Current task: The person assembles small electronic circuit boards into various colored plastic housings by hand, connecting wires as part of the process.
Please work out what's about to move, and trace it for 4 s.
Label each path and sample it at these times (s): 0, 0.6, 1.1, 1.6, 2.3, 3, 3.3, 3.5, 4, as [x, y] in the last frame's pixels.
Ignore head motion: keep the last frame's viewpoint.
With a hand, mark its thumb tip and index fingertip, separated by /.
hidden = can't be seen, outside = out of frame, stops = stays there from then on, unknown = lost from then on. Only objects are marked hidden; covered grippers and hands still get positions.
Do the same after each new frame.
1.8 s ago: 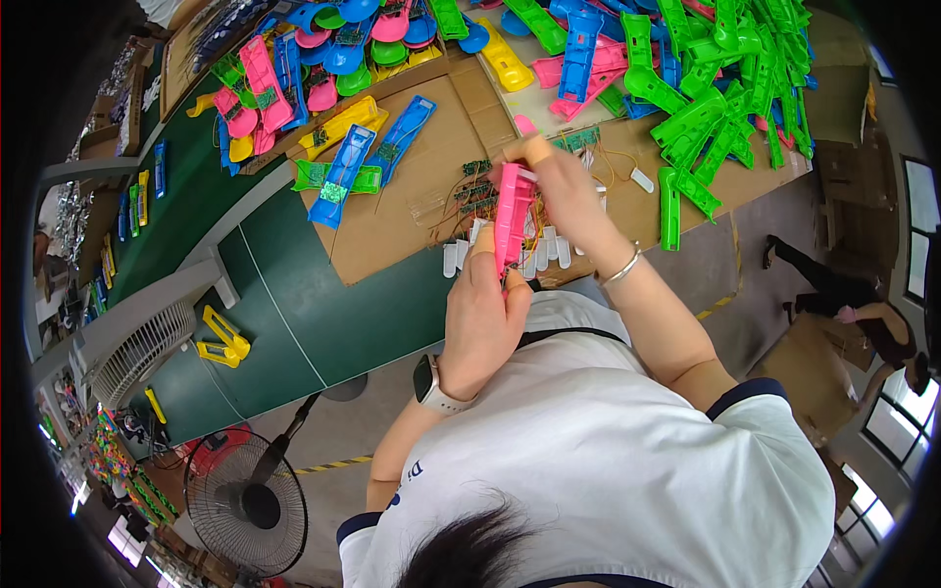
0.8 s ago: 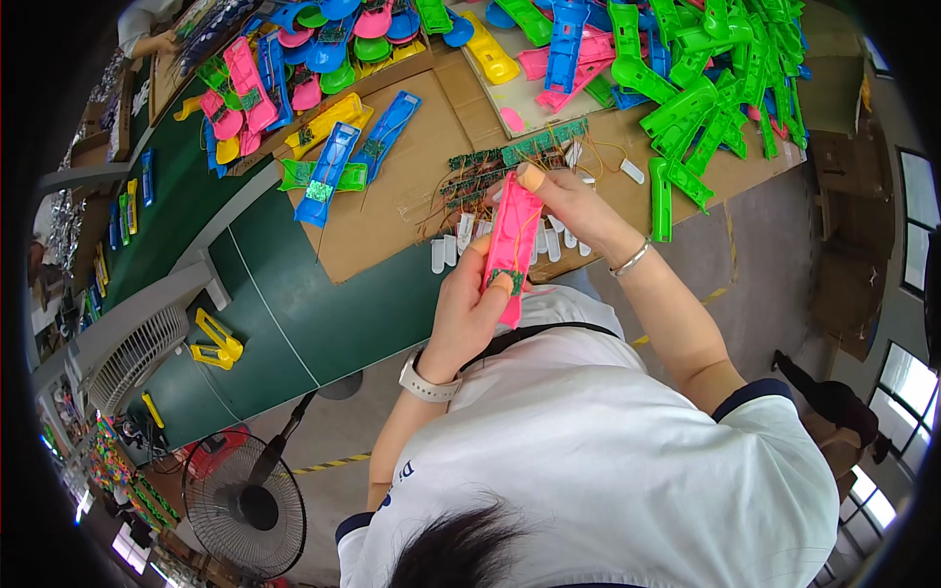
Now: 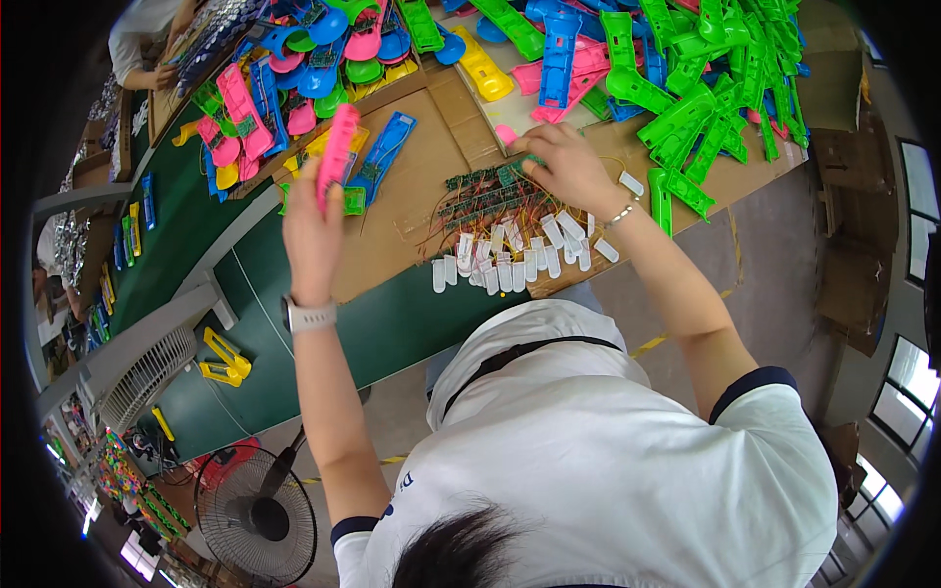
pink plastic housing: [337, 154] [304, 167] stops
blue plastic housing: [557, 59] [557, 59] [555, 66] [437, 118] [387, 213] [381, 200] [393, 201] [384, 201] [359, 196]
strip of wired green circuit boards: [522, 165] [528, 183] [665, 99] [559, 209] [416, 272] [416, 253] [418, 254] [415, 249] [479, 172]
left hand: [338, 188]/[318, 159] [504, 204]/[495, 188] [545, 56]/[570, 46] [404, 107]/[472, 120] [390, 260]/[399, 226] [403, 260]/[380, 206] [399, 265]/[378, 216] [399, 259]/[377, 216] [361, 218]/[368, 198]
right hand: [526, 162]/[524, 143] [538, 198]/[534, 183] [660, 107]/[635, 91] [548, 235]/[531, 208] [437, 269]/[437, 243] [435, 257]/[449, 225] [434, 259]/[448, 231] [429, 258]/[442, 230] [447, 191]/[452, 158]

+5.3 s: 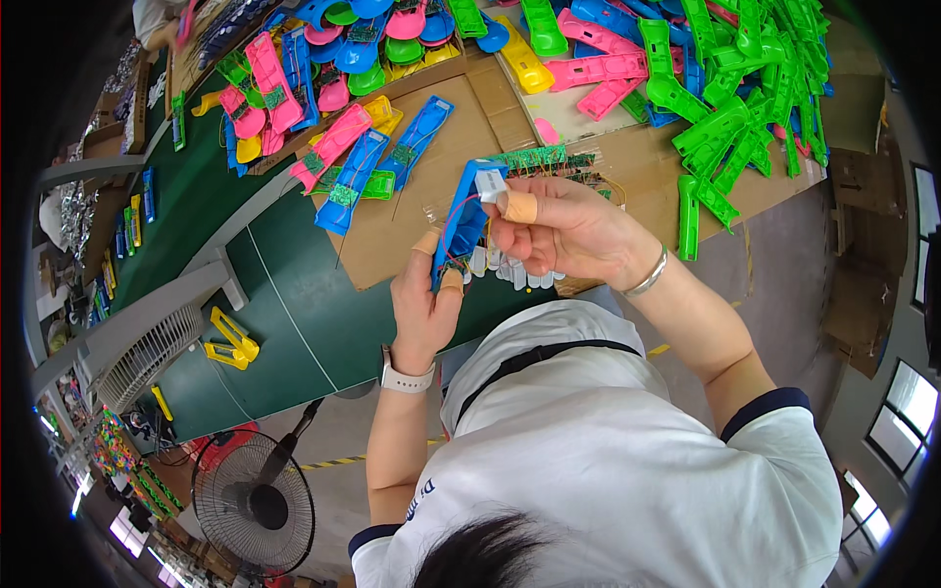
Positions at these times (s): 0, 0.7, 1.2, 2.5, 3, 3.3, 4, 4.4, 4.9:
blue plastic housing: [463, 223] [493, 236] [478, 205] [434, 113] [369, 133] stops
green plastic housing: [543, 24] [543, 24] [543, 24] [536, 9] [538, 100] [449, 224] [407, 193] [462, 192] [422, 177]
strip of wired green circuit boards: [526, 157] [526, 157] [526, 157] [526, 157] [526, 157] [526, 157] [491, 211] [497, 208] [457, 219]
left hand: [446, 273]/[439, 229] [475, 290]/[478, 247] [460, 269]/[457, 233] [417, 207]/[403, 163] [435, 188]/[409, 149] [449, 226]/[465, 203] [448, 231]/[426, 198] [465, 229]/[441, 200] [408, 231]/[400, 174]
right hand: [503, 187]/[491, 214] [508, 181]/[474, 177] [502, 177]/[478, 192] [514, 66]/[523, 51] [602, 105]/[569, 96] [502, 254]/[494, 211] [499, 214]/[495, 196] [508, 220]/[514, 200] [464, 242]/[480, 203]

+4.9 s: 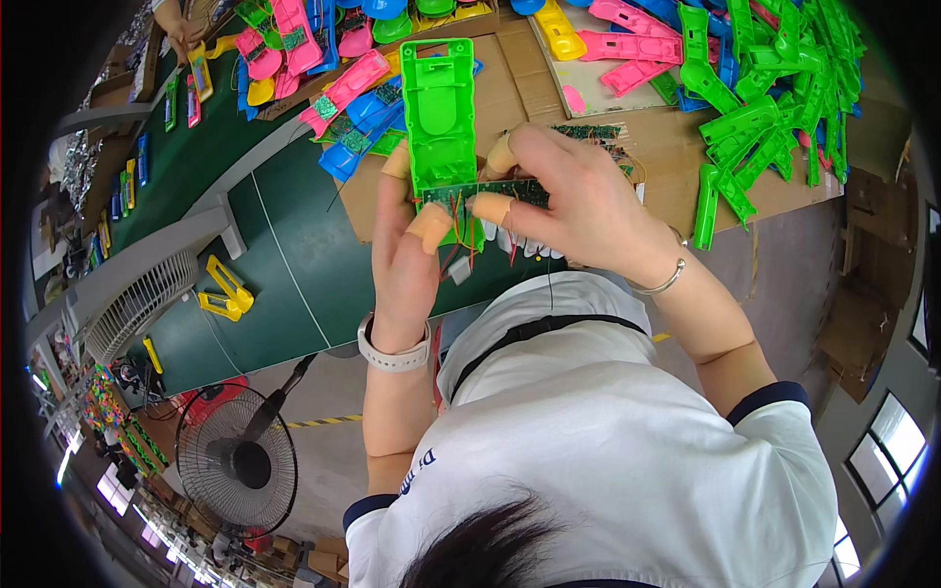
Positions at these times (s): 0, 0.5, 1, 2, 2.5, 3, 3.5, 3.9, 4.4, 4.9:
green plastic housing: [443, 135] [441, 132] [465, 130] [440, 136] [449, 117] [406, 126] [382, 116] [445, 147] [480, 173] [515, 189]
strip of wired green circuit boards: [485, 191] [493, 211] [499, 198] [485, 191] [488, 166] [529, 118] [539, 120] stops
left hand: [427, 195]/[420, 131] [445, 216]/[420, 132] [451, 210]/[425, 138] [448, 202]/[410, 146] [448, 166]/[411, 127] [403, 155]/[417, 114] [408, 152]/[393, 113] [457, 198]/[436, 146] [477, 229]/[463, 176] [501, 243]/[504, 187]
right hand: [486, 212]/[506, 172] [496, 227]/[522, 191] [496, 217]/[526, 183] [485, 200]/[499, 180] [481, 172]/[488, 155] [532, 115]/[535, 103] [476, 195]/[458, 148] [491, 111]/[501, 144] [518, 120]/[527, 124] [531, 111]/[495, 113]

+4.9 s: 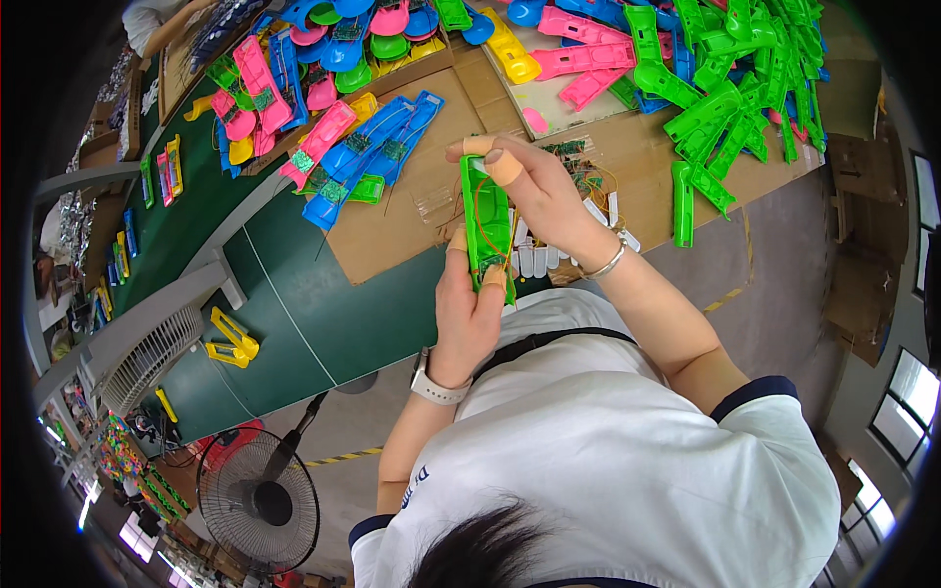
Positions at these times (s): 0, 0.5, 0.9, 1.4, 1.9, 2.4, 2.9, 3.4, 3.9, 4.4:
green plastic housing: [487, 228] [493, 227] [505, 232] [501, 235] [471, 227] [335, 144] [297, 246] stops
green plastic housing: [666, 85] [666, 85] [666, 85] [666, 85] [666, 85] [656, 84] [419, 189] [430, 173] [422, 179] [432, 178]
strip of wired green circuit boards: [506, 147] [506, 147] [506, 147] [506, 147] [506, 147] [506, 147] [506, 141] [490, 191] [488, 224] [484, 224]
left hand: [482, 276]/[479, 222] [502, 266]/[499, 223] [513, 262]/[509, 221] [496, 276]/[495, 233] [451, 260]/[448, 230] [360, 140]/[342, 117] [423, 213]/[433, 200] [449, 215]/[426, 184] [412, 226]/[428, 182] [446, 244]/[432, 182]
right hand: [490, 157]/[459, 156] [480, 154]/[461, 155] [491, 152]/[465, 159] [505, 155]/[480, 185] [527, 161]/[510, 173] [623, 79]/[619, 61] [495, 148]/[497, 126] [495, 201]/[493, 180] [495, 236]/[498, 220] [489, 234]/[496, 218]

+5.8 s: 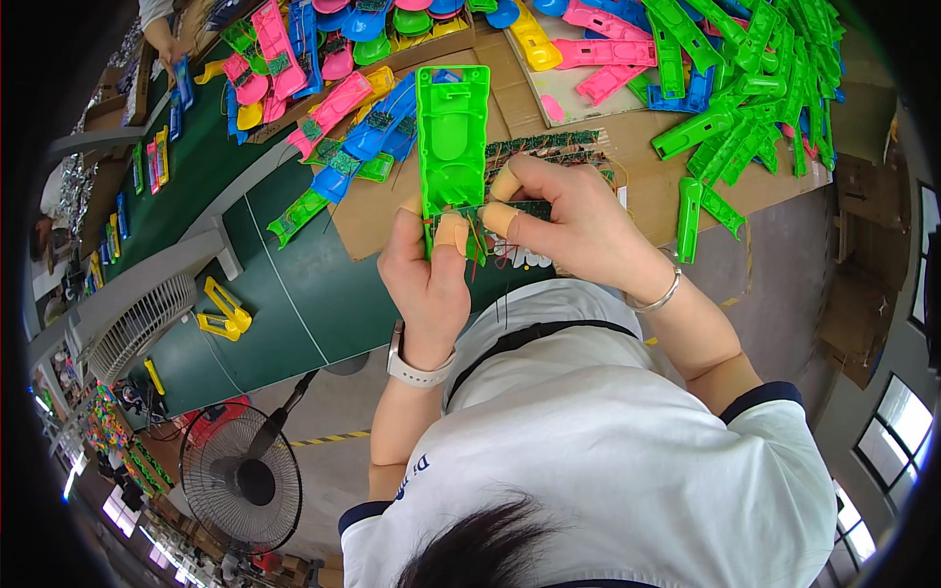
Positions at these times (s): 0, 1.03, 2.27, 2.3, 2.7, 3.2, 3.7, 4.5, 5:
green plastic housing: [453, 157] [450, 173] [404, 149] [404, 153] [431, 166] [425, 178] [451, 191] [453, 193] [483, 207]
strip of wired green circuit boards: [500, 213] [499, 226] hidden hidden hidden hidden hidden [505, 142] [505, 142]
left hand: [444, 225]/[447, 191] [445, 234]/[445, 203] [412, 197]/[398, 162] [419, 200]/[403, 163] [451, 212]/[432, 176] [454, 224]/[433, 190] [459, 237]/[437, 208] [456, 235]/[430, 206] [479, 250]/[459, 218]
right hand: [490, 217]/[506, 210] [485, 234]/[498, 220] [466, 179]/[426, 149] [470, 149]/[438, 133] [481, 140]/[479, 183] [511, 147]/[496, 184] [485, 148]/[498, 191] [501, 157]/[484, 187] [523, 141]/[501, 147]

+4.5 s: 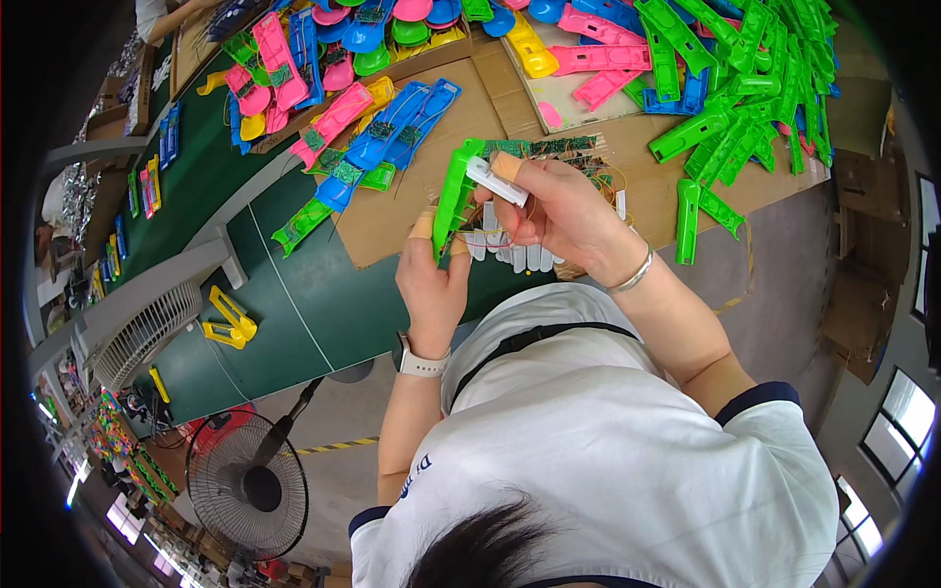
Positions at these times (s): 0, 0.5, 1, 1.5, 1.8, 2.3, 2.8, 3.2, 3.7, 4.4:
green plastic housing: [454, 200] [483, 213] [510, 226] [492, 238] [498, 236] [490, 234] [321, 107] [335, 112] stops
green plastic housing: [687, 222] [687, 222] [687, 222] [687, 222] [687, 222] [687, 222] [680, 213] [637, 150] [566, 125] [451, 245]
green plastic housing: [719, 210] [719, 210] [719, 210] [719, 210] [719, 210] [719, 210] [719, 204] [648, 135] [555, 64] [494, 96]
left hand: [458, 241]/[432, 213] [481, 255]/[460, 224] [506, 272]/[491, 232] [486, 286]/[482, 258] [489, 284]/[481, 254] [470, 271]/[472, 243] [325, 135]/[292, 111] [436, 181]/[430, 148] [519, 165]/[547, 166] [435, 229]/[455, 189]
right hand: [500, 163]/[483, 194] [521, 148]/[500, 153] [520, 136]/[497, 161] [521, 194]/[496, 192] [534, 181]/[496, 178] [531, 212]/[510, 206] [660, 212]/[693, 183] [618, 164]/[625, 123] [565, 113]/[584, 70] [469, 205]/[464, 178]

